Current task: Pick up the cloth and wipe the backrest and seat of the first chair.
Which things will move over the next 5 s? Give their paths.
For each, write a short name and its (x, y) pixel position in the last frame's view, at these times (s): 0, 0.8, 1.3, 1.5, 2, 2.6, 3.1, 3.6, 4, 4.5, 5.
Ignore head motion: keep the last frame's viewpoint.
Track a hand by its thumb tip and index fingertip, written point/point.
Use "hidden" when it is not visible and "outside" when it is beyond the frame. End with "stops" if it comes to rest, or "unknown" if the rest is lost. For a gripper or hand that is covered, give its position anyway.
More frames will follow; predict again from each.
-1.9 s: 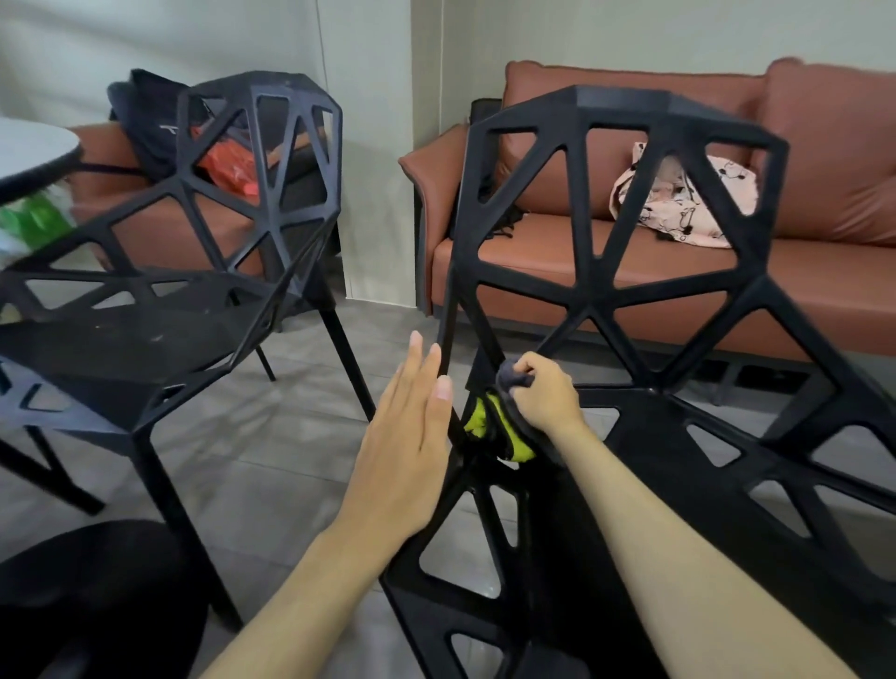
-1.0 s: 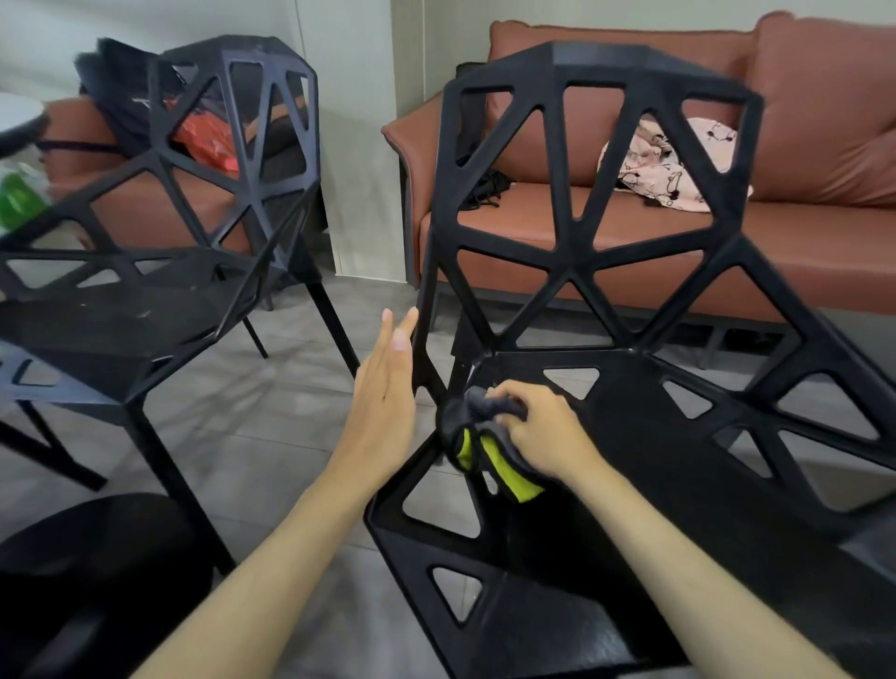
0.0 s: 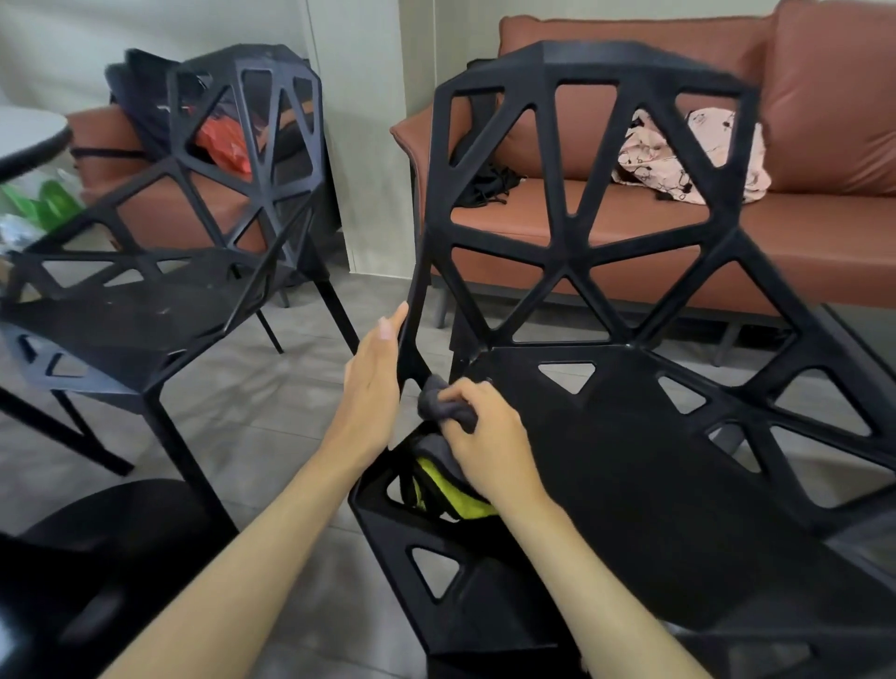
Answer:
grey and yellow-green cloth: (442, 462) (468, 473) (448, 249) (432, 185) (426, 179) (447, 207) (527, 289) (496, 346) (505, 357) (454, 306) (563, 366)
black geometric lattice chair: (588, 381) (609, 383) (581, 320) (562, 300) (556, 274) (553, 274) (588, 296) (592, 310) (579, 313) (582, 317) (580, 330)
left hand: (383, 319)/(406, 300) (400, 273)/(411, 273) (405, 215)/(396, 204) (417, 212)/(408, 200) (418, 213)/(432, 228) (412, 206)/(399, 202) (433, 213)/(408, 184) (428, 214)/(403, 199) (431, 216)/(409, 207) (431, 219)/(413, 216) (429, 220)/(413, 222)
right hand: (440, 415)/(432, 400) (466, 440)/(458, 423) (446, 230)/(442, 213) (434, 192)/(432, 181) (436, 163)/(438, 149) (460, 197)/(463, 188) (546, 277)/(546, 259) (504, 335)/(502, 328) (513, 340)/(512, 335) (458, 277)/(453, 264) (585, 334)/(584, 329)

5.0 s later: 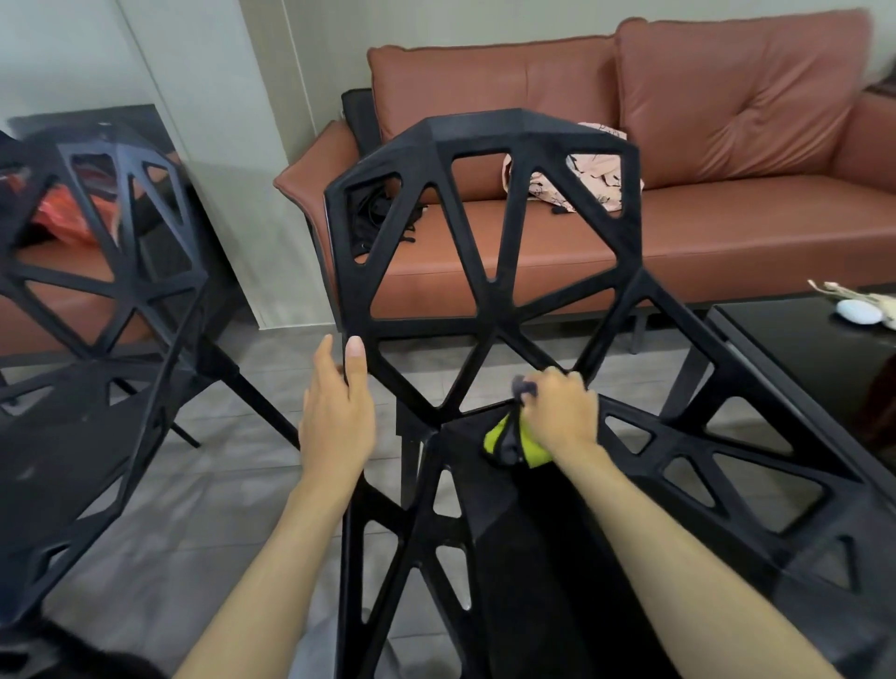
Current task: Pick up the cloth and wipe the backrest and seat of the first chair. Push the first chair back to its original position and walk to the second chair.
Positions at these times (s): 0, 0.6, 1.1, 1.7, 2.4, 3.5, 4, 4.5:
grey and yellow-green cloth: (515, 431) (567, 435) (476, 481) (544, 460) (526, 589) (874, 202) (657, 144) (673, 193)
black geometric lattice chair: (532, 420) (535, 425) (535, 422) (532, 429) (537, 434) (531, 71) (599, 160) (622, 191)
left hand: (350, 342)/(329, 330) (351, 338)/(351, 344) (355, 338)/(348, 340) (354, 339)/(349, 344) (357, 342)/(353, 342) (221, 16)/(277, 75) (367, 168)/(378, 196) (437, 203)/(441, 224)
right hand: (529, 395)/(527, 387) (577, 400)/(577, 393) (467, 435)/(466, 428) (530, 412)/(538, 406) (494, 541)/(487, 528) (670, 105)/(677, 106) (600, 113)/(605, 84) (618, 156)/(616, 138)

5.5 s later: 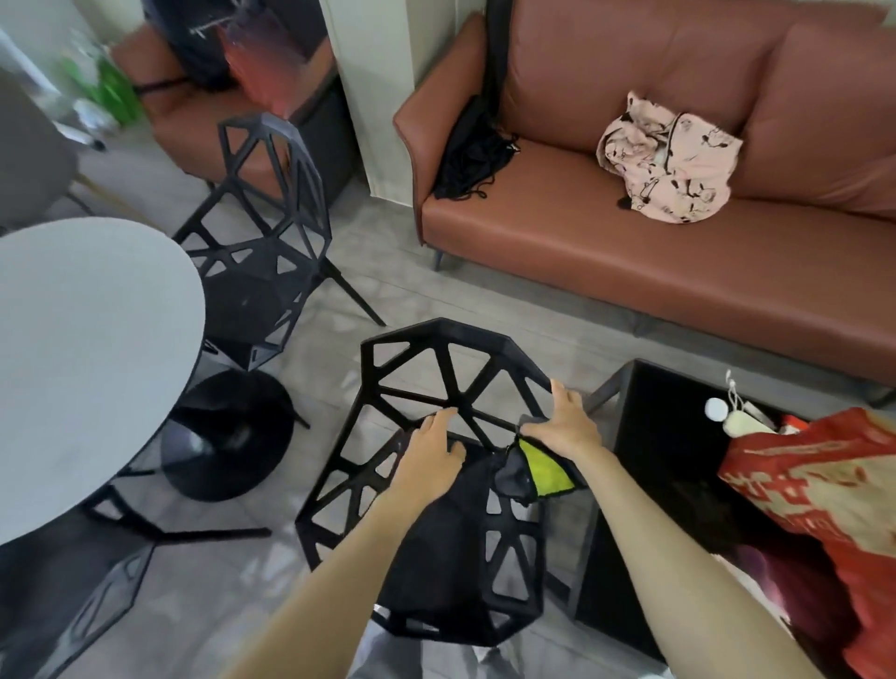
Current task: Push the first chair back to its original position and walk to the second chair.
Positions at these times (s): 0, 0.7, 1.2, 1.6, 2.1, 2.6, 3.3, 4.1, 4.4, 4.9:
grey and yellow-green cloth: (535, 469) (539, 592) (522, 632) (424, 670) (395, 545) (481, 487) (630, 442) (499, 511) (439, 546) (429, 580)
black geometric lattice chair: (441, 483) (419, 539) (398, 563) (363, 515) (374, 467) (408, 454) (482, 429) (392, 448) (357, 453) (343, 452)
left hand: (454, 445)/(453, 410) (437, 401)/(424, 421) (383, 441)/(379, 462) (316, 424)/(326, 437) (367, 383)/(371, 393) (408, 364)/(415, 379) (505, 448)/(501, 442) (471, 482)/(468, 475) (407, 517)/(404, 509) (330, 576)/(334, 561)
right hand: (518, 428)/(552, 380) (514, 532)/(528, 480) (475, 586)/(489, 525) (358, 632)/(383, 556) (343, 497)/(360, 424) (438, 412)/(431, 411) (616, 380)/(619, 401) (517, 456)/(513, 461) (455, 482)/(456, 488) (419, 520)/(431, 507)

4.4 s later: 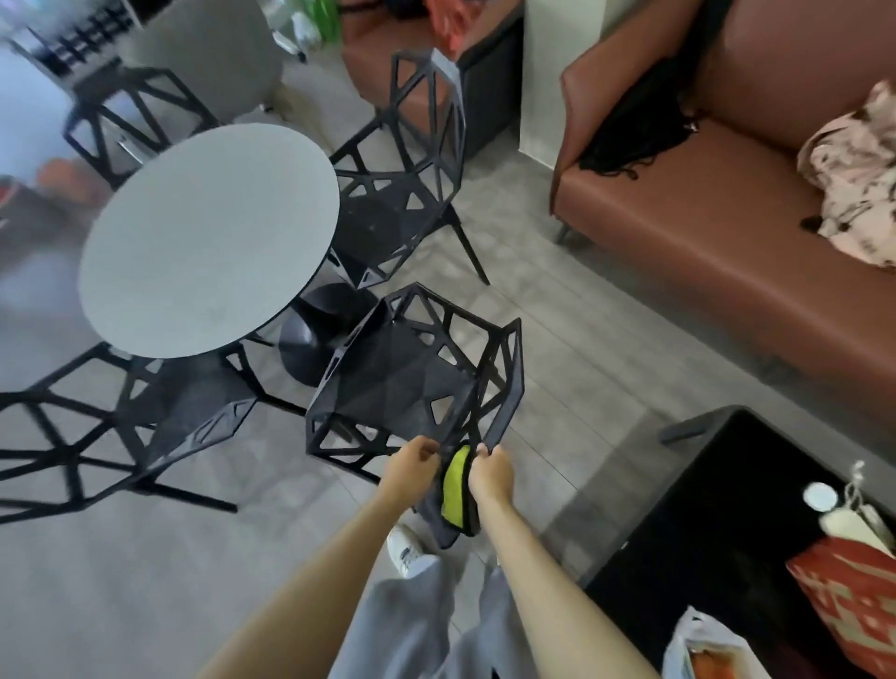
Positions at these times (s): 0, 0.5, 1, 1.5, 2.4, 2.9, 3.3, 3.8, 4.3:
grey and yellow-green cloth: (454, 493) (434, 514) (236, 547) outside outside outside outside outside outside
black geometric lattice chair: (420, 389) (407, 384) (383, 397) stops
left hand: (434, 457)/(435, 450) (359, 475)/(366, 466) (158, 529)/(176, 514) outside outside outside outside outside outside
right hand: (486, 447)/(487, 452) (442, 464)/(457, 458) (233, 486)/(236, 484) outside outside outside outside outside outside

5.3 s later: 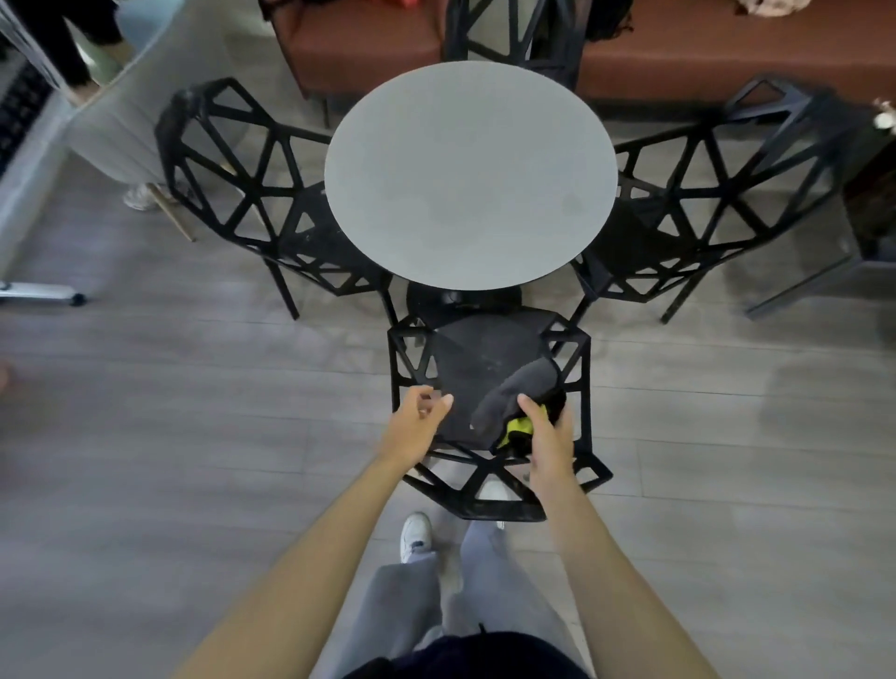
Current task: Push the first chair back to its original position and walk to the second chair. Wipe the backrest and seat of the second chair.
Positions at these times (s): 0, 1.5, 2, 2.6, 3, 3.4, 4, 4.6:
grey and yellow-green cloth: (521, 409) (534, 517) (462, 507) (496, 524) (603, 490) (591, 483) (528, 482) (503, 465)
left hand: (451, 400)/(436, 394) (380, 458)/(389, 463) (379, 451)/(388, 458) (443, 502)/(437, 499) (452, 491)/(446, 484) (461, 489)/(432, 505) (466, 506)/(440, 502) (476, 507)/(439, 505)
right hand: (513, 397)/(535, 385) (551, 534)/(531, 504) (476, 515)/(460, 495) (507, 526)/(481, 516) (618, 493)/(583, 487) (602, 486)/(570, 481) (540, 482)/(511, 475) (507, 465)/(486, 463)

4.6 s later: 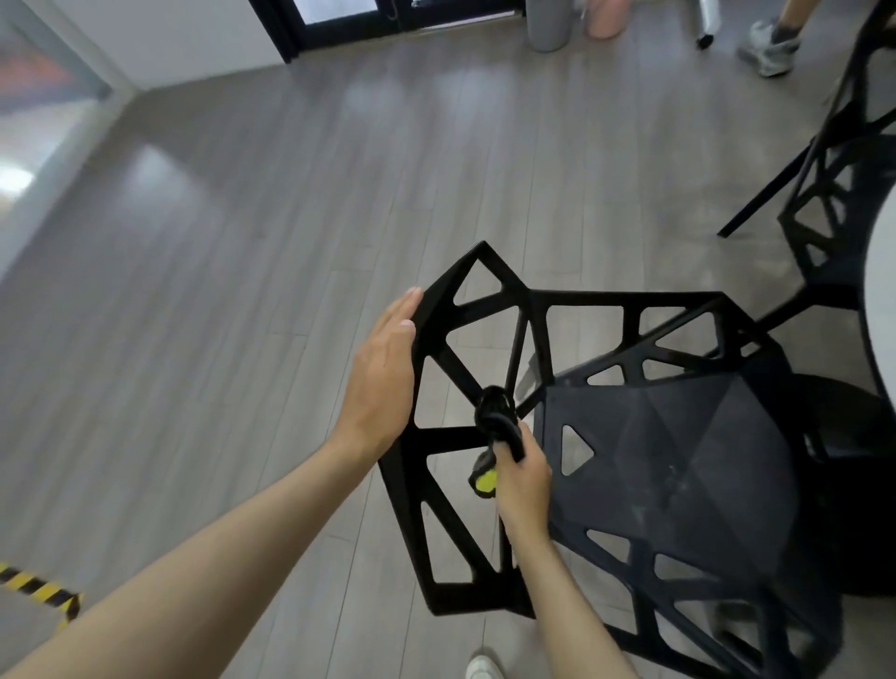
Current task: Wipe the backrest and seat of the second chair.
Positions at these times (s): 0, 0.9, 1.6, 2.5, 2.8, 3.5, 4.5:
grey and yellow-green cloth: (496, 437) (446, 492) (460, 600) (432, 471) (496, 452) (536, 443) (524, 521)
left hand: (405, 322)/(421, 287) (409, 321)/(428, 290) (414, 327)/(426, 292) (413, 329)/(426, 295) (416, 329)/(426, 295) stops
right hand: (495, 443)/(500, 411) (445, 524)/(442, 466) (453, 612)/(464, 556) (436, 497)/(445, 441) (506, 461)/(504, 425) (548, 444)/(543, 424) (532, 530)/(528, 508)

